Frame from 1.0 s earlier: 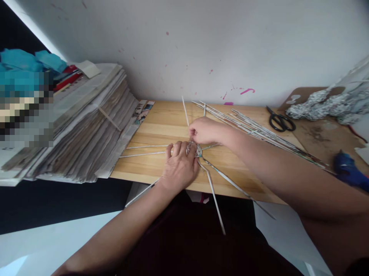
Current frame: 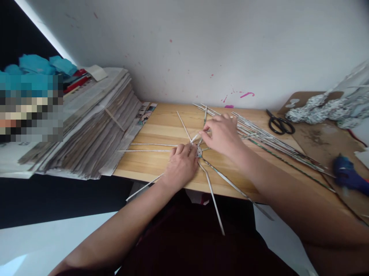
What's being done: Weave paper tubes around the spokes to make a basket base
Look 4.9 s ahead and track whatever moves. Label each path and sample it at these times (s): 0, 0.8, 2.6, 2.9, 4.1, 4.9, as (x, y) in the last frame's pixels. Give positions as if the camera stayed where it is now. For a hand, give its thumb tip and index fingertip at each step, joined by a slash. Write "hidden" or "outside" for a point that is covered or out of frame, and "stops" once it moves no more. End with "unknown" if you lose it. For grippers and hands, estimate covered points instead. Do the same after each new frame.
right hand: (201, 131)/(204, 128) (190, 142)/(195, 144) (193, 146)/(193, 142) (196, 144)/(196, 142) (198, 145)/(193, 144) (200, 143)/(196, 145)

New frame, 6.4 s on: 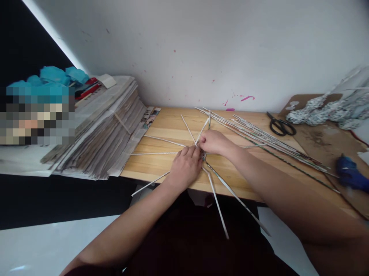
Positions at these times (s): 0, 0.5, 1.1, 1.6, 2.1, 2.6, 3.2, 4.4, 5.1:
left hand: (201, 159)/(200, 149) (201, 158)/(201, 148) (202, 157)/(203, 148) (201, 158)/(204, 149) (201, 158)/(205, 148) (201, 157)/(206, 149) (201, 157)/(207, 151) (203, 151)/(205, 148) (203, 152)/(204, 150)
right hand: (202, 146)/(203, 150) (196, 139)/(200, 143) (203, 142)/(203, 144) (204, 143)/(204, 146) (215, 149)/(212, 148) (222, 156)/(221, 156) (226, 152)/(221, 153) (212, 158)/(212, 157) (210, 164)/(206, 162)

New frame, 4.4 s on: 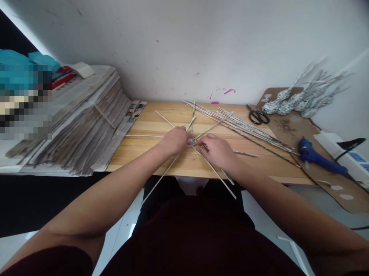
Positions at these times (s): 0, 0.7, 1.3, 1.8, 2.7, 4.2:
left hand: (190, 141)/(192, 139) (190, 142)/(192, 141) (193, 143)/(192, 140) (194, 142)/(195, 137) (194, 143)/(193, 139) (194, 148)/(194, 141)
right hand: (199, 147)/(198, 146) (197, 152)/(194, 151) (203, 155)/(197, 150) (213, 145)/(212, 144) unknown

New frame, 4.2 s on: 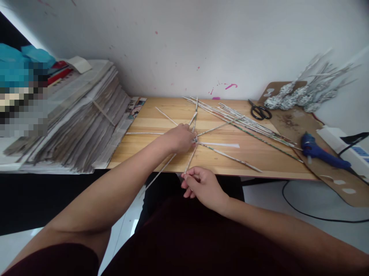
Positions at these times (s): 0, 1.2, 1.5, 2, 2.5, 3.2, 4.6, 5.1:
woven paper-tube basket base with spokes: (193, 140) (190, 138) (190, 138) (190, 138) (189, 140) (188, 138) stops
left hand: (195, 145)/(195, 137) (192, 145)/(194, 138) (189, 145)/(194, 137) (188, 144)/(194, 138) (188, 144)/(194, 138) (186, 144)/(192, 119) (172, 141)/(172, 142) (171, 138)/(174, 140)
right hand: (183, 176)/(183, 178) (195, 146)/(190, 147) (197, 148)/(188, 147) (206, 150)/(192, 148) (201, 147)/(194, 147) (189, 144)/(185, 133) (181, 146)/(180, 130) (181, 141)/(179, 131)

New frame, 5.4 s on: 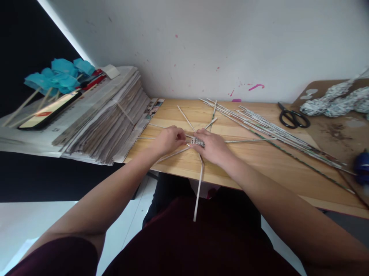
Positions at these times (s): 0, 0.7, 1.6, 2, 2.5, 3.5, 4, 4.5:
left hand: (184, 141)/(183, 141) (184, 143)/(184, 141) (189, 138)/(187, 136) (189, 132)/(190, 133) (190, 133)/(187, 120) (193, 142)/(196, 128) (198, 143)/(198, 128) (203, 144)/(204, 138)
right hand: (191, 145)/(191, 135) (190, 146)/(192, 137) (191, 145)/(191, 138) (191, 146)/(191, 135) (191, 145)/(191, 136) (194, 145)/(197, 125) (197, 147)/(197, 125) (214, 129)/(210, 123)

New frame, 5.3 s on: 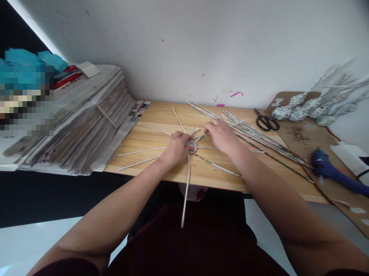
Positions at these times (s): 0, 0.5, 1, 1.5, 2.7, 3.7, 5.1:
left hand: (190, 147)/(193, 139) (191, 146)/(193, 140) (191, 147)/(195, 140) (192, 146)/(196, 140) (195, 154)/(197, 143) (194, 155)/(197, 144) (195, 151)/(195, 146)
right hand: (208, 131)/(205, 133) (206, 141)/(206, 136) (208, 144)/(206, 146) (202, 151)/(199, 153) (204, 153)/(200, 155) (207, 154)/(201, 154) (195, 166)/(190, 165)

